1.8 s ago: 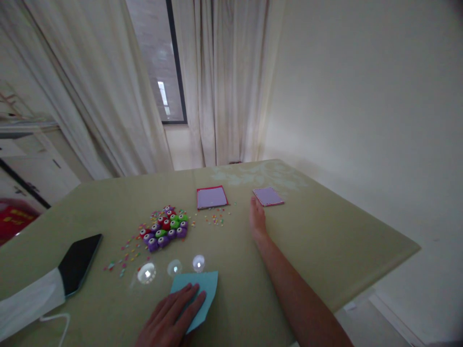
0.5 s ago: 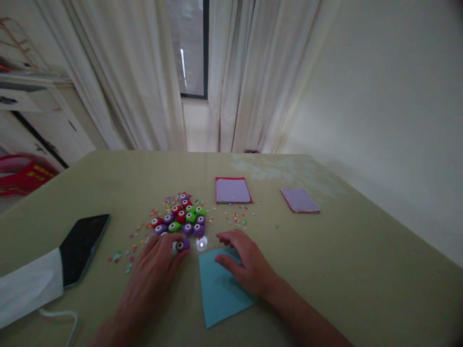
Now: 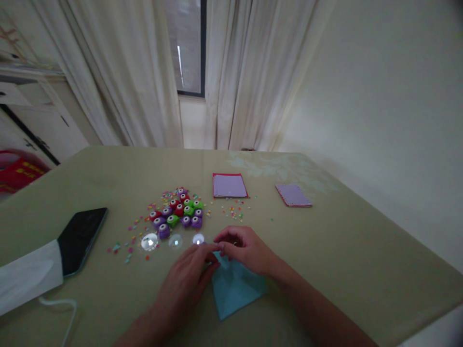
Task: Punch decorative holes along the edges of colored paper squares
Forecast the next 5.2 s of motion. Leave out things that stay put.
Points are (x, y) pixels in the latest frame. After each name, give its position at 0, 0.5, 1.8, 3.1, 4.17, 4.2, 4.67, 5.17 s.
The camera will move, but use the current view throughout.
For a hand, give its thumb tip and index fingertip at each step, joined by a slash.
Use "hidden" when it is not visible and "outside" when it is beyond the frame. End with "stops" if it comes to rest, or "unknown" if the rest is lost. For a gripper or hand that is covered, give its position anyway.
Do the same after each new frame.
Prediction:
light blue paper square: (235, 283) (242, 271) (219, 259) (208, 245) (194, 223) (194, 223) (196, 225) hidden
purple craft punch: (211, 254) (207, 230) (248, 224) (238, 230) (236, 232) (235, 233) (229, 239) (224, 247)
left hand: (213, 260)/(215, 255) (204, 247)/(208, 227) (213, 276)/(219, 246) (201, 244)/(189, 220) (195, 239)/(191, 254) (195, 238)/(193, 251) (198, 241)/(197, 249) unknown
right hand: (216, 246)/(214, 245) (234, 257)/(232, 242) (246, 220)/(244, 222) (235, 237)/(234, 225) (231, 242)/(236, 230) (230, 244)/(235, 231) (224, 249)/(229, 236) (222, 257)/(223, 244)

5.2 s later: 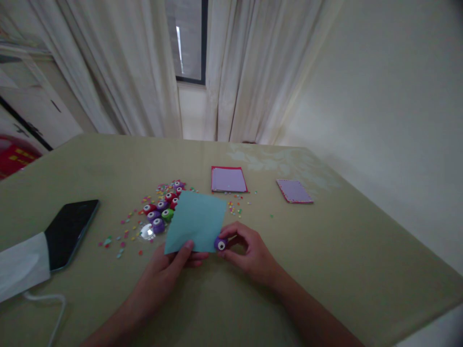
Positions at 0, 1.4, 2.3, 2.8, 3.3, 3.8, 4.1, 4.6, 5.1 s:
right hand: (218, 254)/(220, 240) (228, 248)/(223, 240) (228, 249)/(223, 243) (228, 250)/(223, 244) (226, 242)/(234, 240) (221, 252)/(231, 243) (220, 253)/(233, 243) (220, 253)/(239, 245) (222, 252)/(235, 242)

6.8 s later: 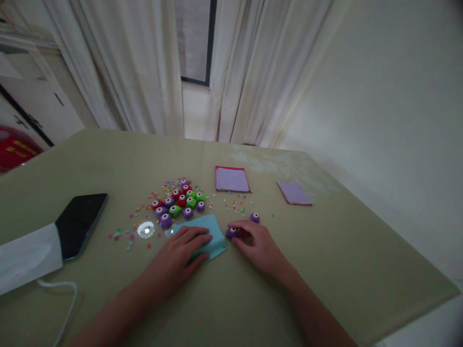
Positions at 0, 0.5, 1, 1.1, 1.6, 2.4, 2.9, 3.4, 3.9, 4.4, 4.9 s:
purple craft punch: (231, 232) (230, 234) (229, 236) (229, 237) (226, 242) stops
right hand: (233, 238)/(228, 227) (231, 240)/(225, 230) (232, 243)/(224, 231) (232, 244)/(224, 232) (230, 247)/(223, 237) (229, 242)/(227, 235) (223, 242)/(226, 239) (223, 243)/(227, 238) (222, 244)/(227, 238) (222, 245)/(235, 237) (217, 247)/(234, 238)

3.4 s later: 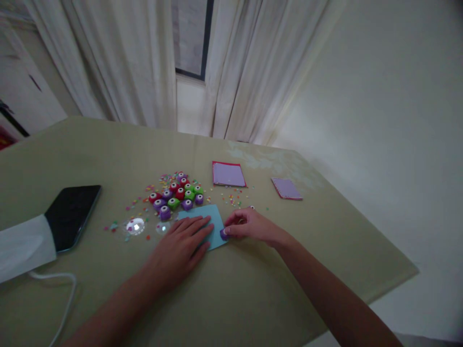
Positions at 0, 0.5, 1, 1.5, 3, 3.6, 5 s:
light blue paper square: (203, 228) (202, 228) (201, 228) (201, 229) (202, 234) (199, 240) (196, 236)
purple craft punch: (224, 234) (224, 235) (224, 234) (224, 234) (251, 212) stops
purple craft punch: (199, 200) (199, 200) (199, 200) (199, 200) (227, 222) (227, 228) (221, 234)
left hand: (207, 243)/(214, 228) (207, 242)/(215, 228) (207, 242)/(215, 228) (207, 242)/(215, 228) (208, 248)/(210, 223) (210, 255)/(211, 222) (206, 246)/(210, 220)

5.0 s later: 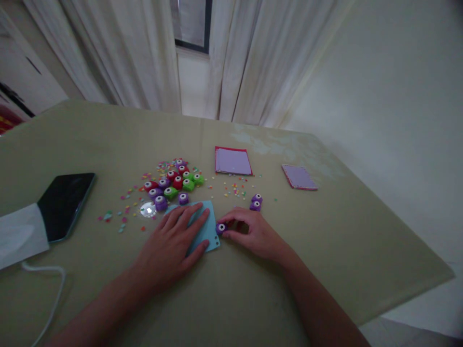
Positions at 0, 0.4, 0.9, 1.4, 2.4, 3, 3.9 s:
right hand: (222, 234)/(217, 225) (222, 233)/(218, 225) (222, 231)/(217, 224) (222, 231)/(218, 223) (222, 228)/(218, 223) (220, 222)/(220, 218) (214, 231)/(232, 222)

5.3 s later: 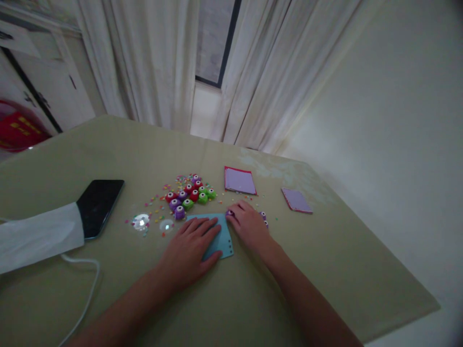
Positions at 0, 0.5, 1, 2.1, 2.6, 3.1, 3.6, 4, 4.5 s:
purple craft punch: (230, 214) (233, 232) (229, 231) (229, 233) (229, 234) (228, 234) (227, 234) (235, 235) (254, 220)
right hand: (227, 216)/(224, 213) (233, 237)/(231, 229) (229, 237)/(228, 227) (232, 236)/(227, 228) (230, 228)/(230, 223) (225, 233)/(235, 232) (224, 234)/(238, 232) (233, 231)/(245, 228) (208, 205)/(203, 193)

